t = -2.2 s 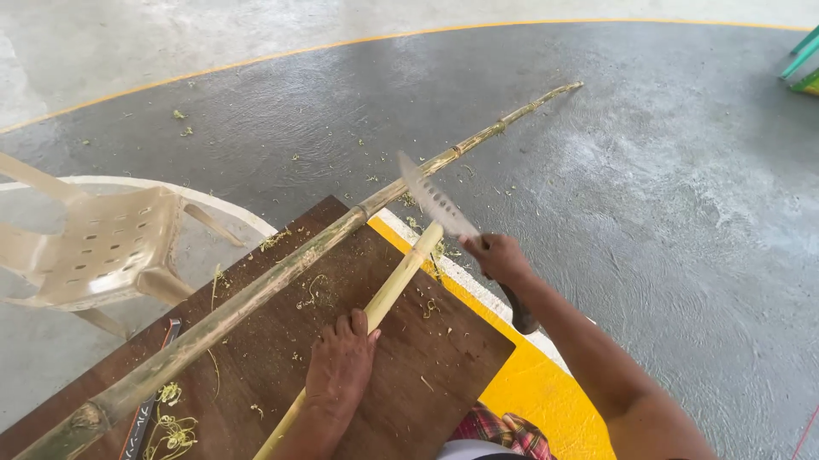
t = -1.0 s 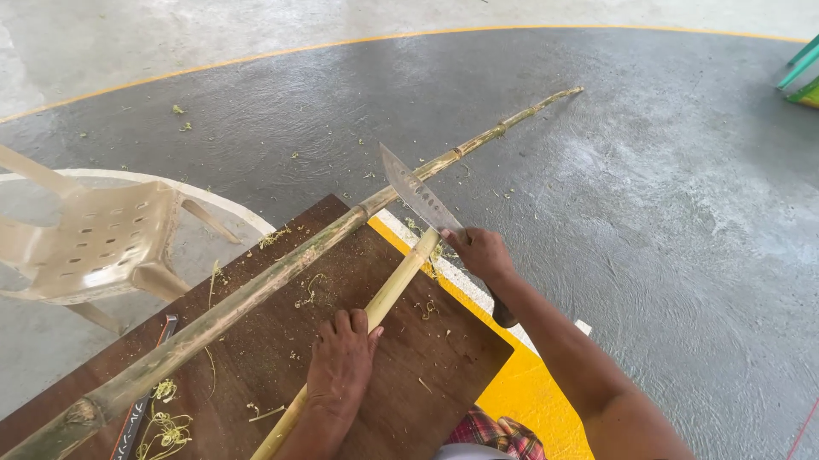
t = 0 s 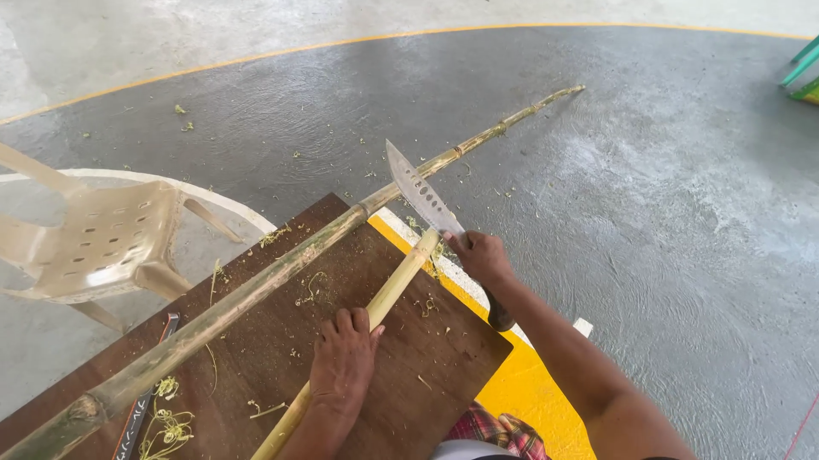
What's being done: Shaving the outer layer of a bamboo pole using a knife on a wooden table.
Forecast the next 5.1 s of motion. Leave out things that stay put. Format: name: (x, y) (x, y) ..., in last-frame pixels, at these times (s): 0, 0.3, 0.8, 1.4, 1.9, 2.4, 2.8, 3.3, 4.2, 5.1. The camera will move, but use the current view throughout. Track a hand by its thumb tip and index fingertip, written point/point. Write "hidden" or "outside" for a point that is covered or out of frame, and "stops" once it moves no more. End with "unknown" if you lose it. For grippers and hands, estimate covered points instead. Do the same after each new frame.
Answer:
large knife with holes in blade: (444, 218) (445, 221) (440, 234) (430, 243) (451, 225) (433, 249) (438, 227) (419, 264) (426, 280) (474, 283)
left hand: (383, 333)/(354, 326) (384, 334)/(355, 323) (383, 335)/(355, 325) (382, 333)/(353, 325) (384, 328)/(356, 324) (384, 331)/(356, 330) (383, 331)/(356, 329) (387, 333)/(352, 325) (378, 325)/(350, 313) (423, 276)/(417, 251)
right hand: (446, 241)/(460, 263) (446, 246)/(459, 267) (443, 247)/(463, 261) (434, 259)/(459, 272) (453, 240)/(462, 259) (439, 259)/(461, 271) (439, 251)/(455, 264) (431, 283)/(454, 284) (444, 285)/(455, 283) (477, 306)/(471, 313)

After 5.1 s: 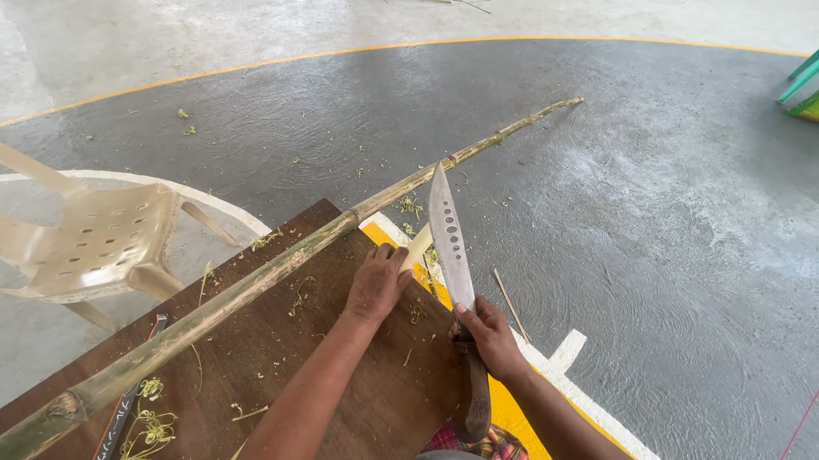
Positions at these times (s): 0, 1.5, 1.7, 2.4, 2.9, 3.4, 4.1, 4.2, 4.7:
large knife with holes in blade: (459, 284) (468, 279) (485, 282) (496, 285) (506, 259) (396, 339) (421, 279) (416, 286) (409, 272)
short shaved bamboo piece: (349, 330) (356, 322) (352, 331) (294, 313) (343, 341) (345, 338) (360, 337) (361, 337) (373, 328)
left hand: (410, 276)/(404, 251) (393, 268)/(413, 243) (424, 338)/(416, 290) (272, 352)/(270, 316) (343, 369)/(337, 330) (328, 386)/(315, 339) (336, 408)/(314, 368) (337, 409)/(309, 382) (357, 380)/(332, 362)
right hand: (462, 307)/(456, 314) (471, 302)/(461, 303) (489, 294)/(477, 300) (521, 286)/(478, 281) (535, 279)/(500, 272) (412, 368)/(411, 314) (435, 296)/(440, 265) (423, 305)/(439, 279) (425, 288)/(450, 289)

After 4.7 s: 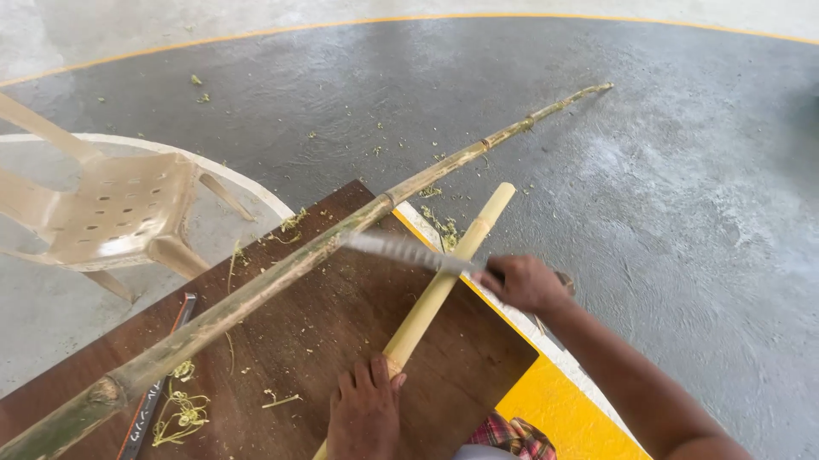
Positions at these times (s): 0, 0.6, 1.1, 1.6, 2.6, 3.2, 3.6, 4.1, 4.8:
large knife with holes in blade: (454, 266) (450, 277) (479, 229) (456, 275) (486, 214) (448, 302) (462, 293) (490, 258) (463, 275)
right hand: (473, 284)/(495, 285) (470, 288)/(487, 292) (489, 251)/(500, 267) (487, 275)/(506, 284) (503, 236)/(513, 259) (473, 302)/(495, 300) (486, 313)/(502, 311) (498, 286)/(520, 266) (489, 286)/(506, 296)

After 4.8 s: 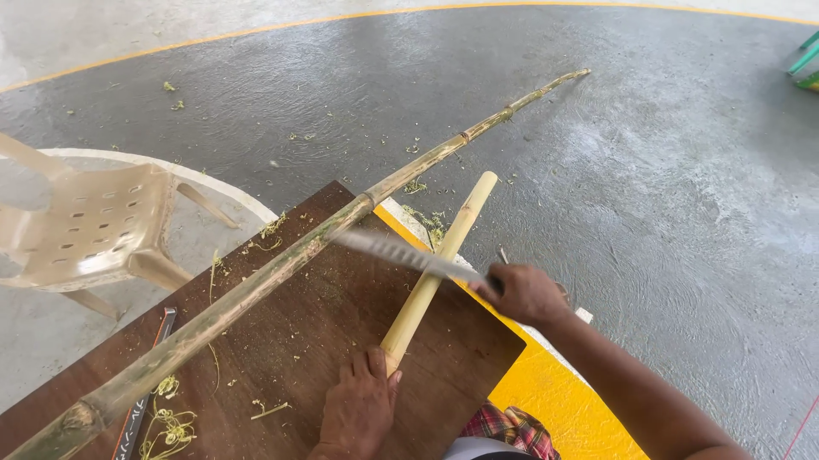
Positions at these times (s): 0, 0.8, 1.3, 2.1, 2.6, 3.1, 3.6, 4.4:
large knife with holes in blade: (449, 270) (453, 259) (453, 255) (431, 288) (460, 248) (434, 293) (448, 260) (447, 250)
left hand: (399, 371)/(370, 355) (400, 373)/(374, 352) (402, 378)/(373, 352) (404, 381)/(376, 342) (389, 379)/(383, 339) (391, 378)/(387, 327) (398, 368)/(392, 320) (398, 369)/(394, 320)
right hand: (475, 279)/(494, 288) (469, 276)/(484, 281) (478, 258)/(500, 275) (461, 290)/(479, 289) (474, 271)/(494, 285) (460, 305)/(486, 305) (473, 283)/(491, 280) (466, 248)/(494, 269)

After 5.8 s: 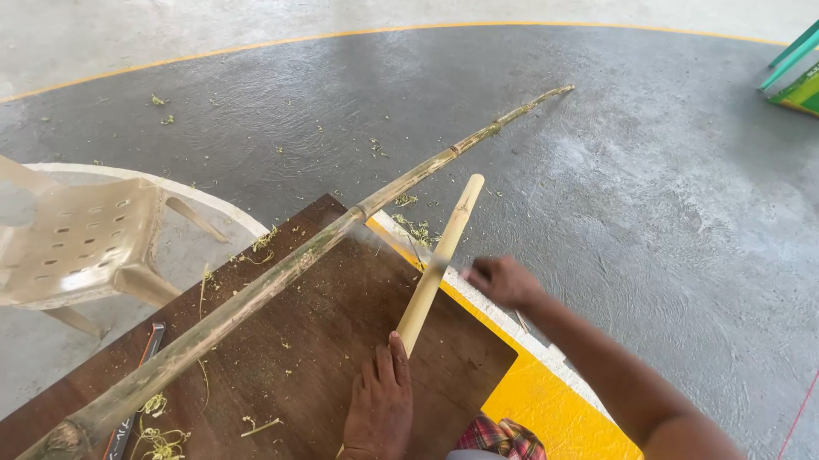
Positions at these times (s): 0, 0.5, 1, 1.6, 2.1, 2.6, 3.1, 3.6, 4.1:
large knife with holes in blade: (443, 263) (447, 254) (461, 221) (448, 258) (429, 306) (465, 224) (469, 231) (479, 242) (457, 266)
short shaved bamboo piece: (413, 317) (412, 325) (411, 329) (412, 331) (414, 330) (413, 330) (412, 335) stops
left hand: (395, 382)/(387, 335) (391, 388)/(389, 338) (390, 400)/(387, 346) (395, 401)/(392, 348) (394, 402)/(396, 352) (395, 404)/(395, 355) (401, 403)/(397, 349) (396, 406)/(385, 357) (376, 407)/(384, 354)
right hand: (459, 282)/(475, 289) (469, 256)/(489, 273) (475, 257)/(495, 261) (471, 265)/(494, 287) (461, 312)/(488, 312) (480, 250)/(500, 269) (484, 251)/(497, 270) (488, 262)/(501, 287) (481, 278)/(492, 297)

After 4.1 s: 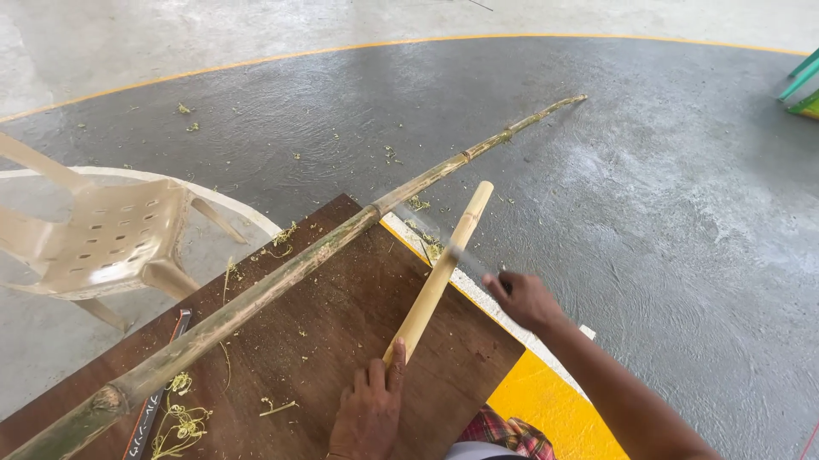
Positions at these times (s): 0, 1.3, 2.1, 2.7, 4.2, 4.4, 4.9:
large knife with holes in blade: (466, 261) (447, 272) (508, 208) (433, 285) (445, 271) (458, 252) (483, 214)
left hand: (386, 391)/(394, 341) (391, 394)/(398, 346) (392, 400)/(397, 348) (392, 397)/(386, 346) (387, 385)/(389, 348) (387, 390)/(393, 348) (402, 402)/(406, 346)
right hand: (488, 273)/(499, 292) (471, 280)/(496, 283) (524, 230)/(547, 254) (458, 291)/(484, 300) (467, 292)/(489, 295) (481, 249)/(495, 262) (495, 232)/(511, 249)

